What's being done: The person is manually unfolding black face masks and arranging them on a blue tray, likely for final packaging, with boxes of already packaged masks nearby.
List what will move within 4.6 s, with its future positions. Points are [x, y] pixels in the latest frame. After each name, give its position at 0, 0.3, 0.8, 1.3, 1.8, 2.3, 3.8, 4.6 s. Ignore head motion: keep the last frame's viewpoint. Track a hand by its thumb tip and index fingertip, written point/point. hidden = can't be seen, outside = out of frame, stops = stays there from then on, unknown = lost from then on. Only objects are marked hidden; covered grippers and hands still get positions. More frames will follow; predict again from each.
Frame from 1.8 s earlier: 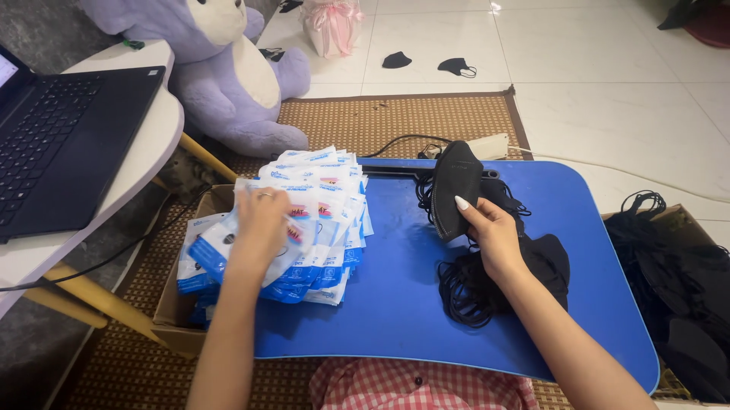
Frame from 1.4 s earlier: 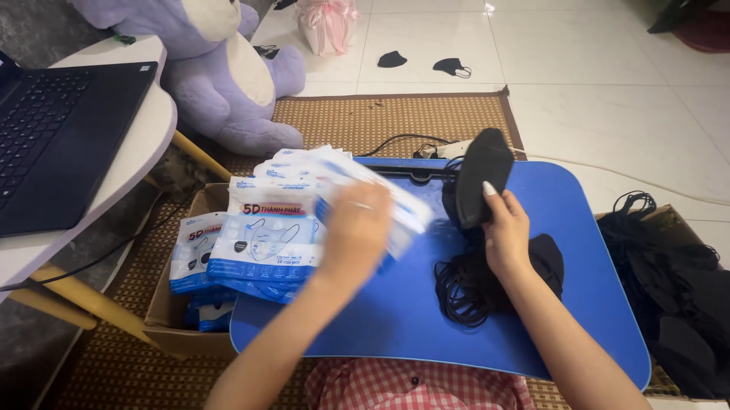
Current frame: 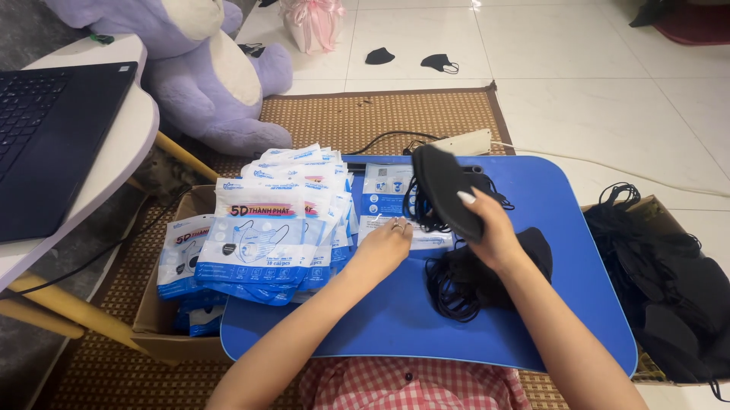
stack of black face masks: [445, 191] [422, 225] [439, 225] [438, 217] [430, 229] [434, 223] hidden hidden
white and blue mask pouch: [394, 205] [390, 191] [395, 185] [380, 171] [383, 173] [387, 182] [404, 185] [412, 195]
left hand: [402, 237]/[402, 235] [408, 216]/[407, 215] [396, 206]/[407, 195] [391, 199]/[396, 183] [399, 206]/[403, 191] [422, 218]/[428, 200] [365, 183]/[369, 177] [410, 210]/[401, 193]
right hand: [464, 197]/[456, 185] [438, 225]/[429, 206] [450, 227]/[443, 205] [452, 226]/[454, 198] [440, 236]/[435, 209] [429, 232]/[424, 206] [434, 214]/[442, 185] [434, 218]/[436, 203]

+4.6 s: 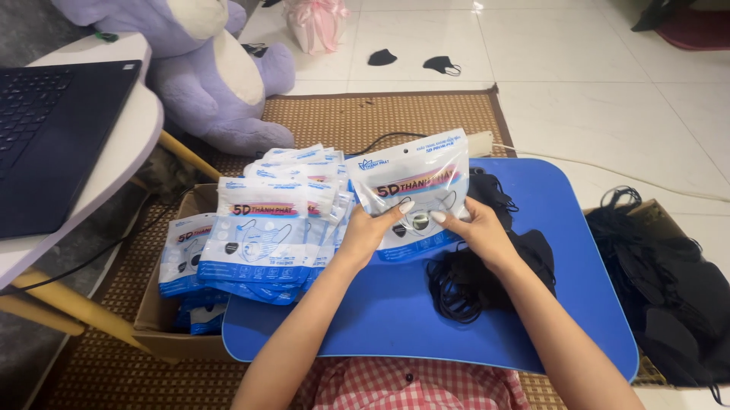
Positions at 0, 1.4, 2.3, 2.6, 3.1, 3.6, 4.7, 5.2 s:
white and blue mask pouch: [413, 196] [190, 252] [185, 275] stops
bunch of black face masks: hidden [461, 201] [474, 166] [407, 185] [461, 160] [421, 175] [350, 181] [398, 188]
black face mask: hidden hidden hidden hidden [401, 207] [393, 222] stops
black face mask: hidden hidden hidden hidden hidden hidden [448, 173] [415, 179]
left hand: [411, 210]/[402, 194] [196, 271]/[172, 254] [409, 205]/[419, 195] [419, 206]/[423, 193] [391, 203]/[393, 201] [414, 213]/[406, 192] [337, 180]/[342, 180] [385, 194]/[393, 184]
right hand: [434, 219]/[437, 204] [483, 191]/[482, 176] [505, 176]/[492, 177] [434, 220]/[421, 200] [489, 184]/[482, 176] [451, 210]/[442, 192] [485, 189]/[473, 187] [442, 213]/[430, 191]

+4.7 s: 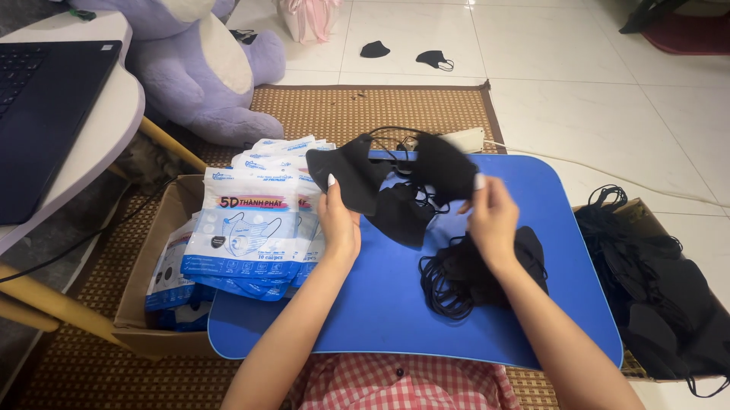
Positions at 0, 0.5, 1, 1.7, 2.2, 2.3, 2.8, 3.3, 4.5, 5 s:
bunch of black face masks: [346, 174] [394, 182] [358, 179] [335, 175] [369, 186] [380, 188] [341, 176] [333, 175] [361, 184] [363, 184]
black face mask: [445, 169] [412, 173] hidden hidden hidden hidden hidden hidden hidden hidden
black face mask: hidden hidden hidden hidden [431, 160] [396, 180] hidden hidden hidden hidden
left hand: [332, 173]/[337, 173] [381, 188]/[389, 178] [358, 175]/[359, 182] [331, 171]/[333, 180] [369, 187]/[368, 180] [377, 191]/[379, 179] [336, 174]/[340, 174] [325, 168]/[328, 177] [360, 187]/[357, 184] [363, 182]/[352, 184]
right hand: [482, 185]/[470, 183] [439, 209]/[428, 186] [416, 214]/[416, 183] [432, 213]/[429, 202] [457, 198]/[451, 179] [435, 211]/[424, 192] [420, 217]/[417, 189] [413, 235]/[406, 216] [491, 219]/[510, 185] [493, 243]/[511, 224]

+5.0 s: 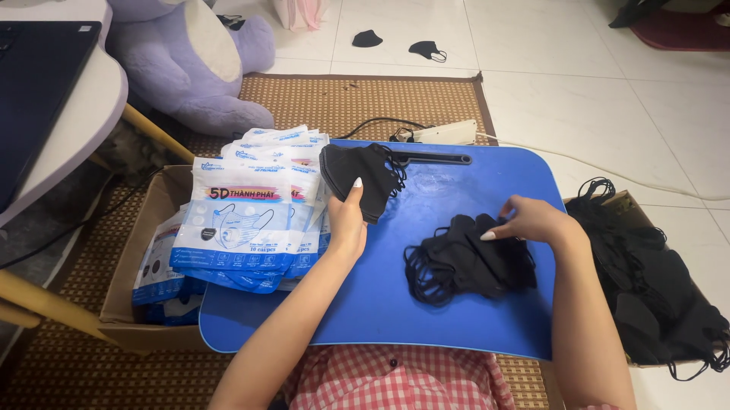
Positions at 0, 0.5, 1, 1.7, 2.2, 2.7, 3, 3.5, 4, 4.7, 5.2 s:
bunch of black face masks: [358, 178] [360, 180] [361, 180] [363, 181] [363, 178] [412, 206] [411, 210] [369, 182] stops
pile of black face masks: [470, 260] [470, 260] [470, 260] [470, 260] [470, 260] [470, 260] [470, 260] [467, 242] [496, 169] [452, 192] [452, 192]
black face mask: [508, 251] [502, 201] [487, 149] [443, 178] [449, 172] [441, 235] [429, 217] hidden hidden hidden hidden
left hand: [359, 176]/[346, 178] [361, 177]/[347, 181] [362, 179]/[346, 180] [363, 180]/[346, 178] [362, 180]/[349, 177] [411, 204]/[415, 210] [411, 203]/[400, 206] [364, 173]/[356, 175] [363, 173]/[355, 174] [366, 177]/[359, 178] [365, 180]/[359, 179]
right hand: [488, 238]/[506, 219] [509, 176]/[517, 168] [506, 178]/[502, 159] [476, 186]/[484, 165] [488, 167]/[484, 165] [457, 192]/[453, 190] [447, 189]/[444, 171] [464, 216]/[472, 201] [536, 152]/[558, 146] [495, 243]/[498, 195] [502, 240]/[504, 207]

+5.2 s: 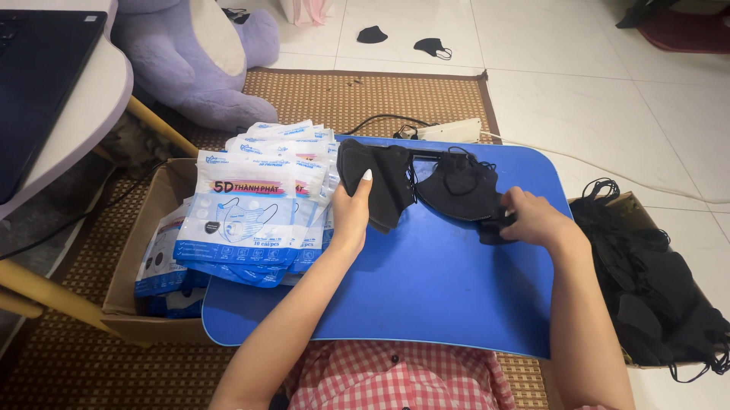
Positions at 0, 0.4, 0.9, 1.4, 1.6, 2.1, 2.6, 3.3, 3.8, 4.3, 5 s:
bunch of black face masks: [375, 180] [376, 180] [376, 180] [383, 186] [382, 187] [394, 192] [403, 193] [365, 176] [368, 176] [404, 182] [363, 165]
black face mask: [497, 228] [503, 224] [505, 226] [498, 149] [477, 189] [461, 195] [428, 194] hidden hidden hidden hidden
black face mask: hidden hidden hidden hidden hidden hidden hidden hidden [500, 138] [435, 214] hidden
left hand: [370, 174]/[364, 173] [371, 173]/[365, 173] [367, 177]/[371, 178] [371, 181]/[375, 182] [380, 174]/[365, 177] [389, 182]/[385, 186] [398, 184]/[382, 190] [357, 163]/[346, 167] [360, 164]/[351, 169] [404, 181]/[412, 184] [354, 163]/[357, 166]
right hand: [505, 237]/[509, 205] [520, 228]/[519, 193] [518, 228]/[531, 208] [538, 175]/[527, 158] [512, 175]/[489, 164] [479, 187]/[479, 177] [475, 173]/[467, 161] [474, 184]/[473, 176] [518, 154]/[527, 146] [455, 196]/[451, 187] [455, 222]/[456, 185]

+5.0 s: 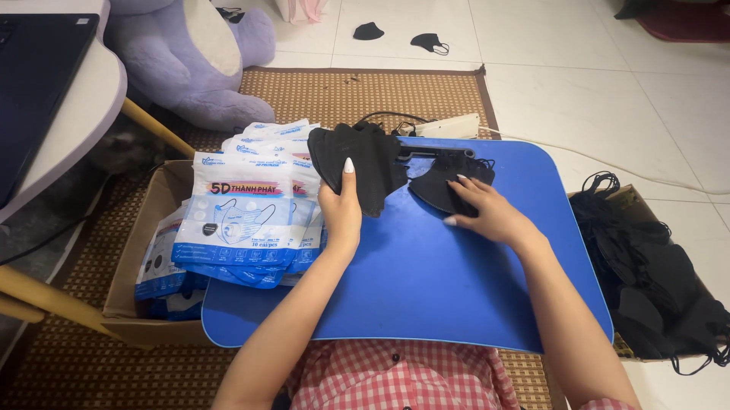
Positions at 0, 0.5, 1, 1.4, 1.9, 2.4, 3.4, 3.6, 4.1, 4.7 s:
bunch of black face masks: [357, 165] [358, 167] [375, 175] [410, 201] [416, 202] [383, 179] [409, 198] [411, 195] [400, 167] [400, 168]
black face mask: hidden [495, 141] [457, 184] [429, 206] hidden hidden hidden hidden hidden hidden
left hand: [348, 163]/[351, 166] [350, 164]/[351, 166] [372, 165]/[366, 171] [412, 200]/[414, 200] [423, 236]/[416, 184] [377, 169]/[371, 171] [380, 212]/[387, 182] [391, 202]/[376, 165] [390, 183]/[394, 183] [394, 182]/[401, 174]
right hand: [451, 220]/[452, 183] [524, 152]/[517, 148] [483, 175]/[491, 173] [434, 191]/[441, 165] [394, 225]/[409, 189] [426, 192]/[457, 173] [424, 220]/[426, 199] [439, 212]/[433, 211] [458, 173]/[435, 179] [405, 210]/[418, 163]

